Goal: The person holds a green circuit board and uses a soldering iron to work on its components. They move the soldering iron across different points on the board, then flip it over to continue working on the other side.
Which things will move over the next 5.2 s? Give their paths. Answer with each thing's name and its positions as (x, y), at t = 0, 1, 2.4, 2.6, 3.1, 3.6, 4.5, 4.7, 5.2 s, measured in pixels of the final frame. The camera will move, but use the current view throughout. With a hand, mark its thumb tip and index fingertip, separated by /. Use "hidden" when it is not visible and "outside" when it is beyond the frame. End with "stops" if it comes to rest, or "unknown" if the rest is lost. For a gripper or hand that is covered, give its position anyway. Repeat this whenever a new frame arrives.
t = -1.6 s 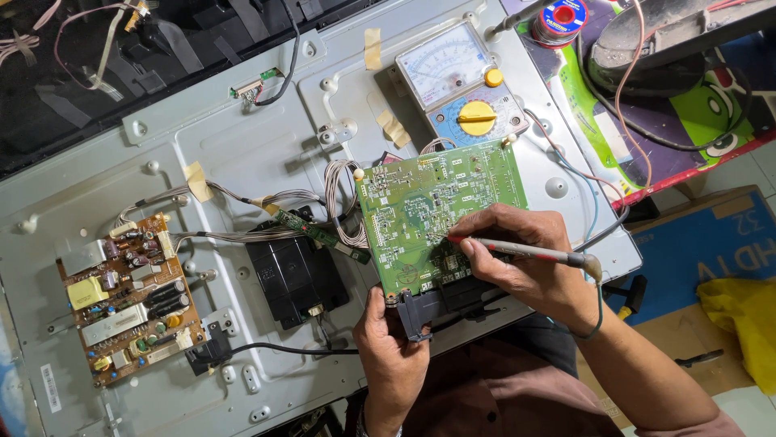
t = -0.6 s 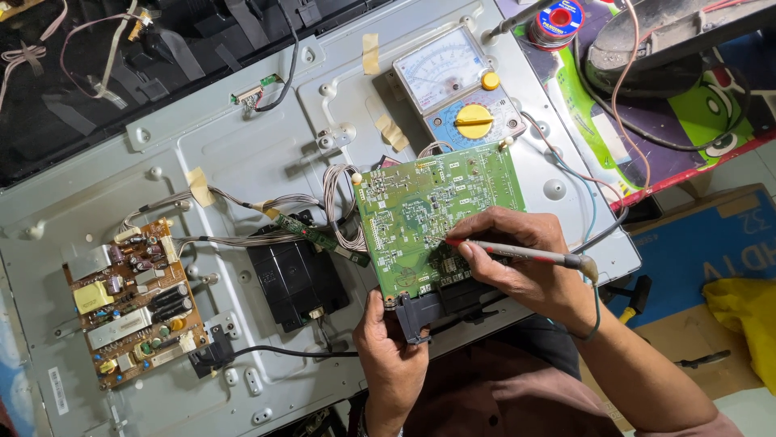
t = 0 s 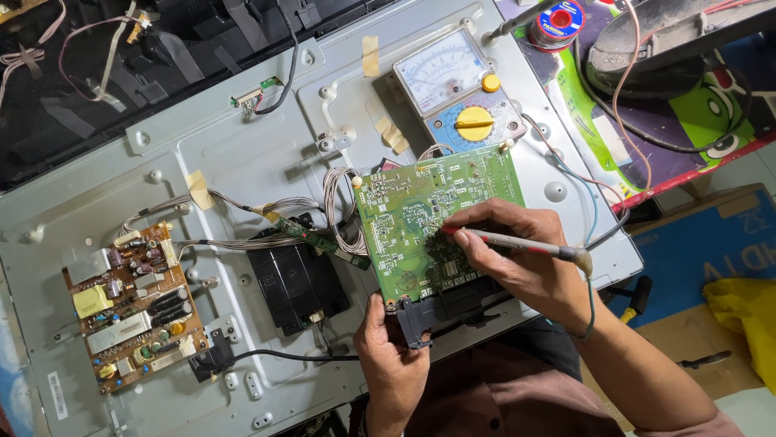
grey pen-shaped probe with red tip: (518, 243) (517, 240) (543, 220) (548, 208) (546, 203) (546, 203) (538, 240) (516, 248) (513, 248)
right hand: (460, 234)/(448, 231) (460, 233)/(448, 228) (485, 210)/(478, 203) (490, 206)/(484, 199) (490, 206)/(482, 200) (489, 206)/(482, 201) (478, 230)/(468, 220) (459, 237)/(449, 228) (457, 236)/(447, 232)

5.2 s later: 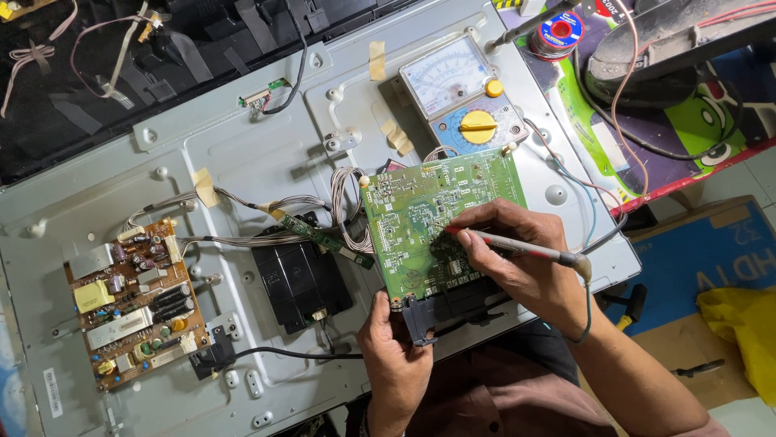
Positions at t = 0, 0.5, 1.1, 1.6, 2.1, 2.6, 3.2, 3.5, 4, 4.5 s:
grey pen-shaped probe with red tip: (518, 245) (518, 243) (517, 241) (519, 242) (520, 233) (517, 235) (520, 234) (546, 261) (555, 264) (553, 265)
left hand: (415, 329)/(416, 309) (414, 329)/(415, 315) (418, 324)/(415, 305) (416, 326)/(414, 307) (417, 325)/(414, 302) (418, 325)/(414, 307) (419, 325)/(415, 303) (418, 320)/(413, 303) (422, 321)/(408, 295) (416, 320)/(411, 302)
right hand: (462, 233)/(453, 229) (463, 231)/(455, 228) (463, 232)/(453, 228) (464, 232)/(454, 227) (465, 221)/(455, 218) (462, 223)/(452, 220) (463, 221)/(455, 221) (486, 243)/(478, 235) (498, 248)/(486, 242) (495, 250)/(484, 244)

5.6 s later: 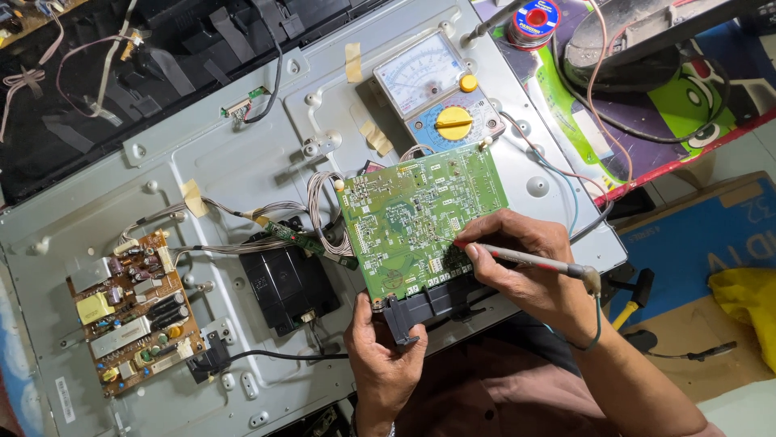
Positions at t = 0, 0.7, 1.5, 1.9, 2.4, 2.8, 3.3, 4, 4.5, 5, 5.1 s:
green circuit board: (428, 228) (429, 222) (422, 161) (415, 183) (426, 210) stops
grey pen-shaped probe with red tip: (526, 259) (582, 232) (550, 130) (538, 181) (539, 237) (535, 229) (530, 244) (501, 258) (502, 256) (519, 207) (514, 204)
left hand: (423, 327)/(370, 290) (383, 320)/(366, 290) (426, 261)/(407, 239) (393, 277)/(369, 249) (383, 280)/(374, 254) (386, 280)/(376, 248) (383, 279)/(374, 253) (382, 273)/(375, 248) stops
right hand: (470, 247)/(462, 241) (539, 203)/(524, 188) (510, 103)/(492, 104) (501, 158)/(493, 143) (503, 207)/(501, 190) (500, 204)/(495, 188) (496, 212)/(500, 191) (451, 239)/(447, 227) (451, 237)/(445, 227) (470, 196)/(467, 181) (465, 194)/(460, 181)

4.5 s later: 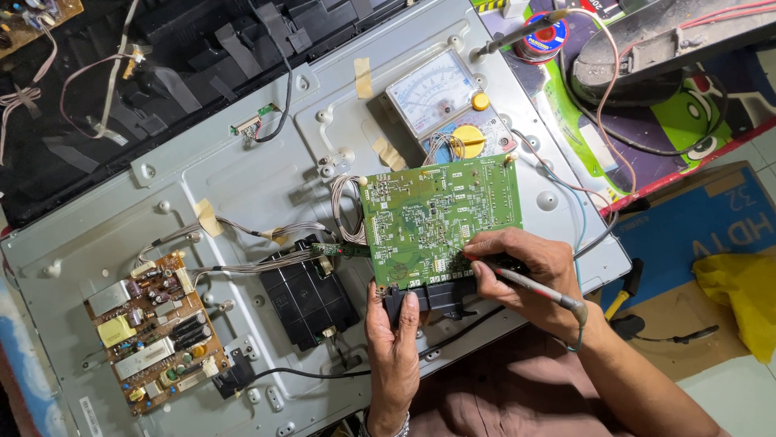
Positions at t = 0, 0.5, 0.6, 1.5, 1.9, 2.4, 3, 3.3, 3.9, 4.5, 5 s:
grey pen-shaped probe with red tip: (525, 282) (542, 237) (538, 235) (530, 219) (526, 257) (524, 261) (531, 272) stops
right hand: (476, 262)/(470, 252) (494, 225)/(491, 210) (491, 225)/(484, 210) (483, 220)/(474, 211) (476, 242)/(470, 230) (474, 247)/(467, 237) (480, 254)/(472, 246) (478, 260)/(472, 250) stops

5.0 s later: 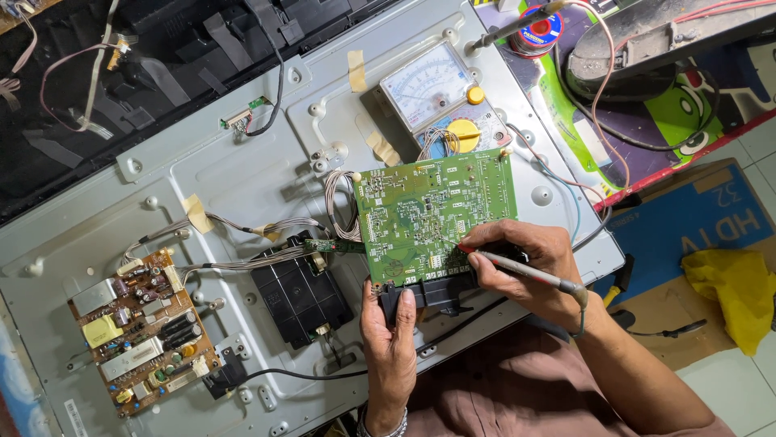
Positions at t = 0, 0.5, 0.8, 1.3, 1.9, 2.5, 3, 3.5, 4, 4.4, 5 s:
green circuit board: (440, 227) (440, 228) (440, 226) (442, 227) (441, 227) (449, 236) (455, 237) (457, 232) (421, 225) (399, 225) (405, 233)
grey pen-shaped probe with red tip: (524, 269) (523, 270) (521, 271) (522, 271) (523, 268) (554, 235) (560, 229) (559, 227) (589, 228) (537, 191) (525, 164)
left hand: (405, 294)/(395, 268) (404, 294)/(393, 267) (404, 293)/(394, 267) (406, 293)/(397, 267) (407, 293)/(398, 268) (436, 309)/(411, 273) (475, 327)/(398, 282) (482, 330)/(395, 288) (386, 316)/(360, 287) (443, 319)/(368, 283) (501, 336)/(389, 300)
right hand: (472, 255)/(467, 247) (471, 255)/(466, 247) (471, 255)/(464, 243) (472, 255)/(465, 243) (471, 252)/(464, 244) (509, 211)/(502, 200) (518, 205)/(508, 196) (520, 203)/(509, 195) (559, 185)/(531, 174) (488, 169)/(478, 162) (480, 159)/(463, 146)

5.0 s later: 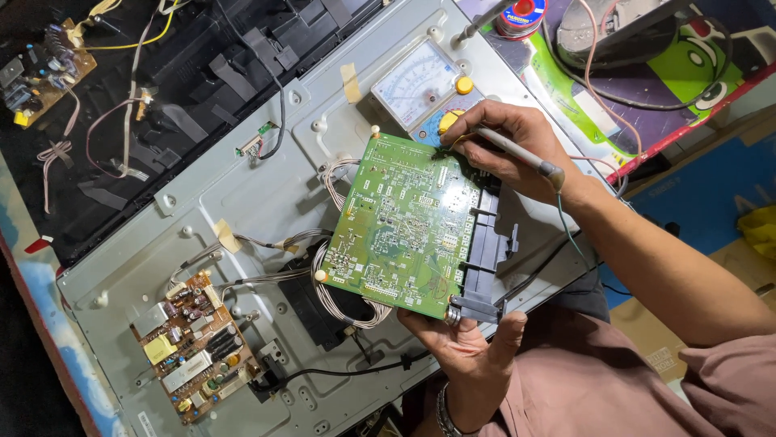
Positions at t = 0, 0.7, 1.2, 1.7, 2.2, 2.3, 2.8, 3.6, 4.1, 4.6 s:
green circuit board: (407, 231) (416, 232) (416, 231) (442, 231) stops
grey pen-shaped probe with red tip: (512, 148) (499, 147) (507, 154) (559, 245) (579, 266) (548, 271) (524, 273) stops
left hand: (514, 320)/(404, 296) (523, 310)/(421, 281) (512, 315)/(418, 283) (447, 324)/(399, 292) (433, 315)/(394, 290) (433, 309)/(403, 277) (435, 308)/(402, 281) (436, 309)/(400, 284) (435, 307)/(407, 282) (436, 309)/(400, 285)
right hand: (465, 151)/(450, 140) (453, 149)/(447, 137) (462, 154)/(451, 144) (523, 219)/(520, 205) (535, 232)/(512, 208) (497, 247)/(495, 220) (466, 255)/(465, 248) stops

